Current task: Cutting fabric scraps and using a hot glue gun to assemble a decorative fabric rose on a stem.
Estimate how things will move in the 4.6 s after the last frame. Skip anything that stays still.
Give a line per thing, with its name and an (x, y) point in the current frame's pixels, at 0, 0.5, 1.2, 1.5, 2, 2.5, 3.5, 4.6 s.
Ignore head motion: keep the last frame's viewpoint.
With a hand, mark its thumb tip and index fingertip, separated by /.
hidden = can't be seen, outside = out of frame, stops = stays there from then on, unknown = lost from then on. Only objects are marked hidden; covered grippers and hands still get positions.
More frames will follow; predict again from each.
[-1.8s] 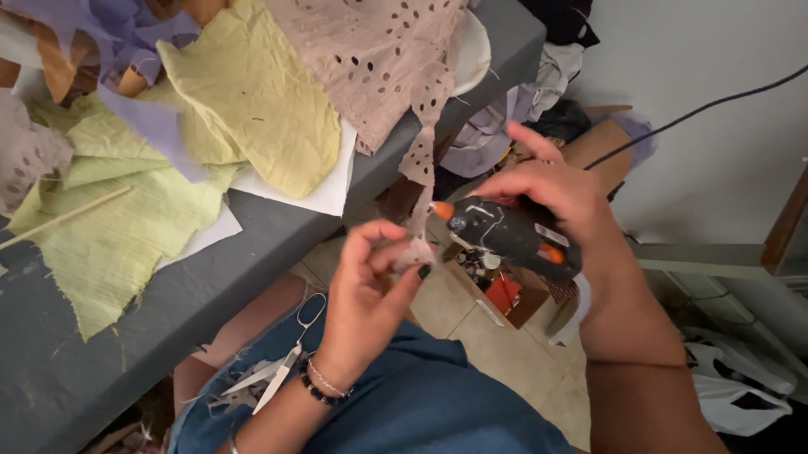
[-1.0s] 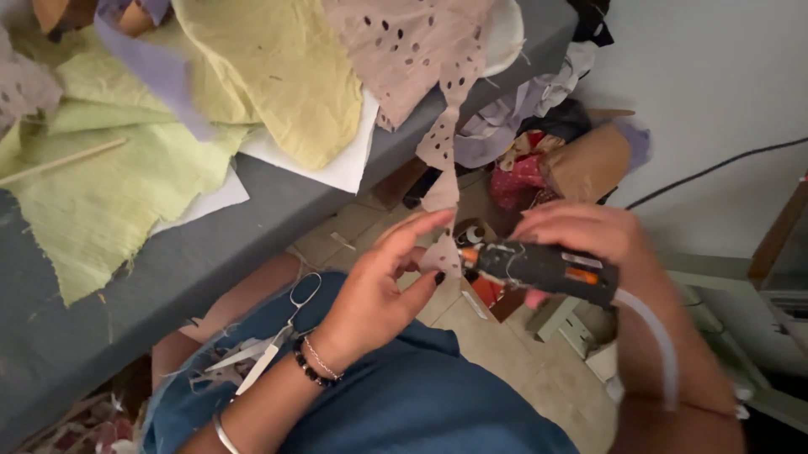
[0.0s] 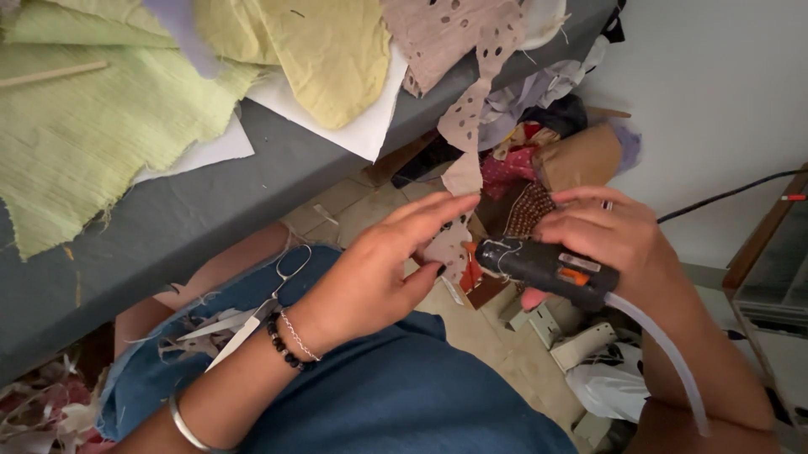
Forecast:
black hot glue gun: (547, 269) (542, 286) (559, 288) (550, 267) (552, 276) (547, 297) (550, 249) (613, 136)
scalloped pink eyelet fabric strip: (462, 177) (459, 174) (457, 175) (465, 179) (465, 178) (464, 175) (478, 189) (481, 188)
left hand: (431, 264)/(474, 198) (432, 263)/(472, 191) (428, 262)/(470, 193) (432, 268)/(477, 202) (428, 267)/(476, 201) (429, 266)/(475, 196) (432, 287)/(475, 208) (440, 293)/(485, 210)
right hand: (520, 308)/(541, 241) (516, 323)/(538, 259) (534, 324)/(545, 261) (521, 306)/(539, 244) (526, 311)/(541, 249) (525, 338)/(541, 273) (524, 292)/(547, 223) (605, 126)/(605, 123)

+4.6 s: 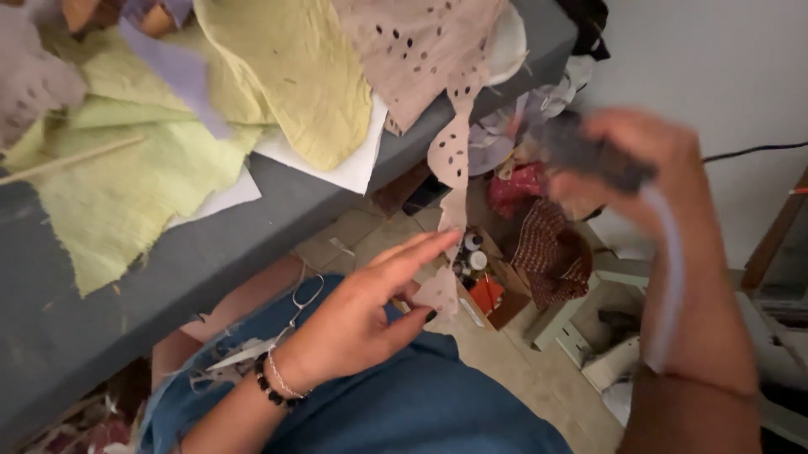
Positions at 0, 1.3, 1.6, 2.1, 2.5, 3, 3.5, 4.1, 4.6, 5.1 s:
black hot glue gun: (591, 151) (554, 30) stops
scalloped pink eyelet fabric strip: (453, 212) (324, 315) outside outside (13, 410) (112, 260) (84, 345) (22, 404) outside outside
left hand: (428, 309)/(457, 231) (266, 341)/(398, 243) outside outside unknown
right hand: (577, 144)/(578, 141) (464, 174)/(343, 111) outside/(197, 405) outside (50, 410)/(44, 418) (113, 248)/(95, 261) (73, 329)/(82, 345) (246, 412)/(117, 312) (587, 199)/(574, 167) outside/(25, 374)

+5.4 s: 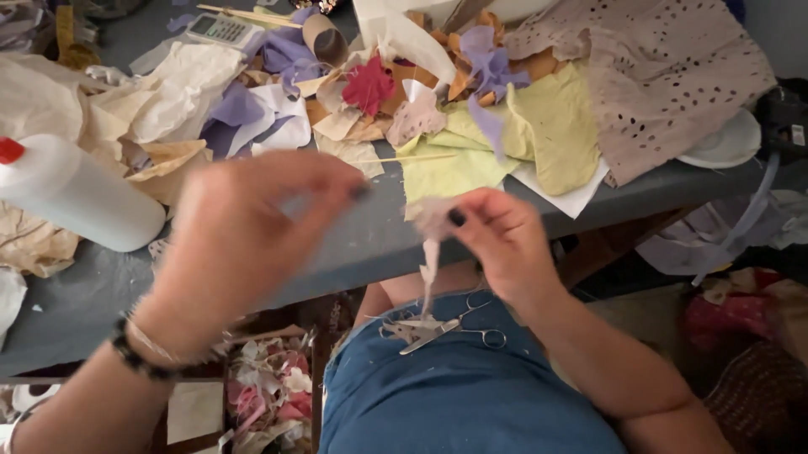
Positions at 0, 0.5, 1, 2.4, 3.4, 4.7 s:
scalloped pink eyelet fabric strip: (431, 227) (477, 217) (478, 222) (408, 284) (410, 298) (383, 288)
white fabric rose on a wooden skewer: (404, 158) (262, 154) (282, 111) (368, 231) (364, 235) (358, 226)
left hand: (346, 179)/(355, 182) (315, 150)/(323, 179) (292, 155)/(302, 164) (361, 276)/(377, 248) (357, 282)/(356, 261) (360, 284)/(350, 262)
right hand: (451, 222)/(441, 217) (496, 207)/(495, 200) (493, 214)/(488, 207) (393, 236)/(388, 229) (383, 260)/(382, 250) (375, 265)/(369, 243)

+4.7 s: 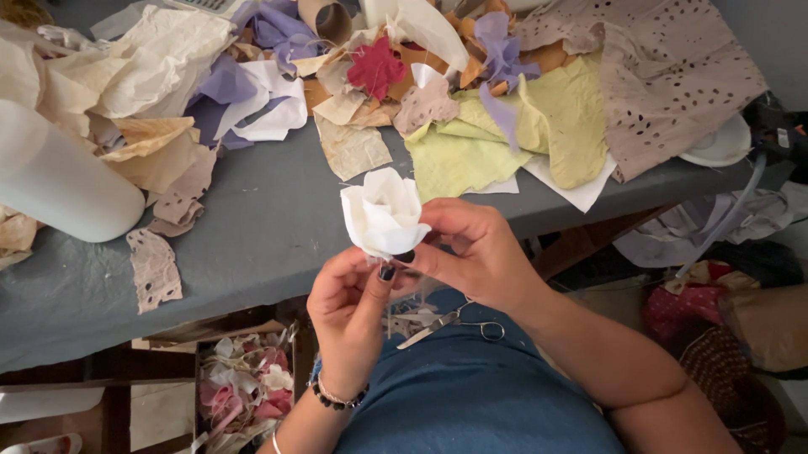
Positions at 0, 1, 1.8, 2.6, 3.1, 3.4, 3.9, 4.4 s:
scalloped pink eyelet fabric strip: (414, 280) hidden (409, 305) (409, 286) (411, 288) (408, 280) (405, 286) (424, 281)
white fabric rose on a wooden skewer: (384, 214) (405, 222) (403, 230) (384, 237) (380, 233) (377, 227) (369, 232) (389, 244)
left hand: (384, 276)/(374, 253) (390, 283)/(372, 258) (375, 272)/(380, 264) (371, 272)/(378, 271) (375, 270)/(377, 253) (369, 268)/(379, 262) (362, 271)/(372, 268) (380, 279)/(388, 274)
right hand: (406, 256)/(397, 232) (394, 268)/(403, 239) (407, 272)/(401, 249) (408, 253)/(413, 241) (403, 253)/(387, 249) (411, 254)/(393, 247) (411, 271)/(408, 266) (419, 251)/(420, 243)

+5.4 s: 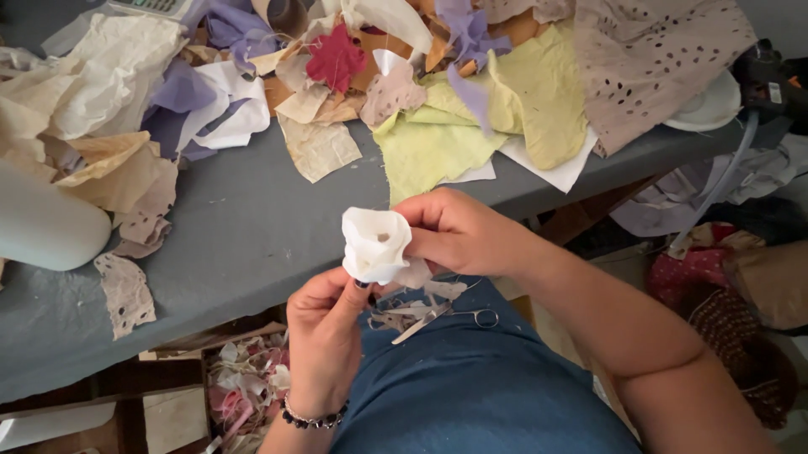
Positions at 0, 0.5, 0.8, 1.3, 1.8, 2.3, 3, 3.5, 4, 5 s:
black hot glue gun: (773, 86) (773, 86) (773, 86) (773, 86) (773, 86) outside outside outside outside (798, 61)
scalloped pink eyelet fabric strip: (417, 274) (402, 275) (396, 298) (477, 238) (616, 201) (672, 173) (745, 168) (736, 162) (724, 156) (568, 215)
white fabric rose on a wooden skewer: (375, 245) (368, 240) (368, 241) (445, 209) (589, 144) (642, 114) (716, 121) (706, 105) (690, 88) (540, 163)
left hand: (363, 279)/(371, 269) (358, 277)/(366, 255) (357, 278)/(364, 257) (443, 246)/(455, 226) (576, 192)/(576, 195) (634, 168)/(639, 160) (705, 176)/(706, 165) (698, 167)/(700, 156) (679, 157)/(685, 145) (522, 210)/(534, 185)
right hand: (384, 241)/(378, 260) (396, 225)/(368, 234) (396, 268)/(374, 247) (491, 237)/(483, 220) outside outside (794, 240)/outside (780, 256)/outside (764, 269)/(806, 223) outside

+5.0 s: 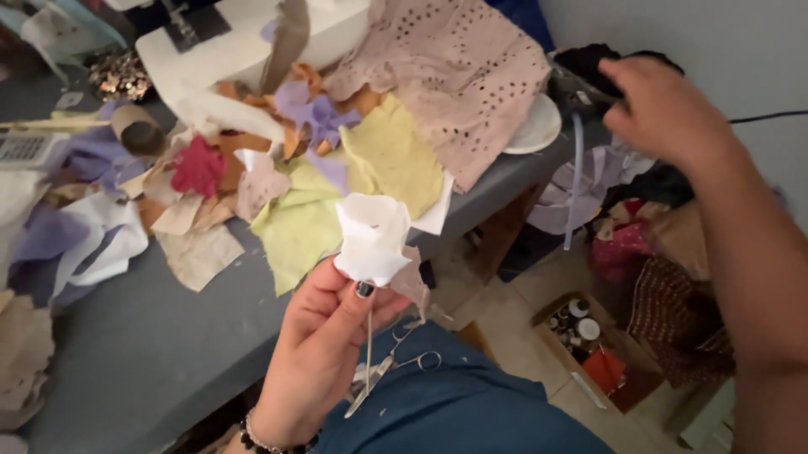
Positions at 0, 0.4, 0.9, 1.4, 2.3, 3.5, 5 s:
black hot glue gun: (583, 86) (589, 105) stops
scalloped pink eyelet fabric strip: (412, 277) (406, 305) (403, 326) (411, 337) (410, 346) (366, 341) (360, 365)
white fabric rose on a wooden skewer: (372, 238) (375, 265) (365, 301) (355, 314) (359, 322) (342, 306) (394, 351)
left hand: (363, 288)/(379, 257) (363, 310)/(378, 286) (354, 334)/(359, 322) (351, 337)/(352, 326) (355, 342)/(355, 324) (337, 339)/(340, 326) (354, 378)/(343, 359)
right hand: (612, 108)/(600, 61) (434, 276)/(408, 266) (389, 294)/(383, 284) (373, 298)/(367, 302) (369, 298)/(352, 303) (371, 331)/(364, 319) (385, 373)/(373, 340)

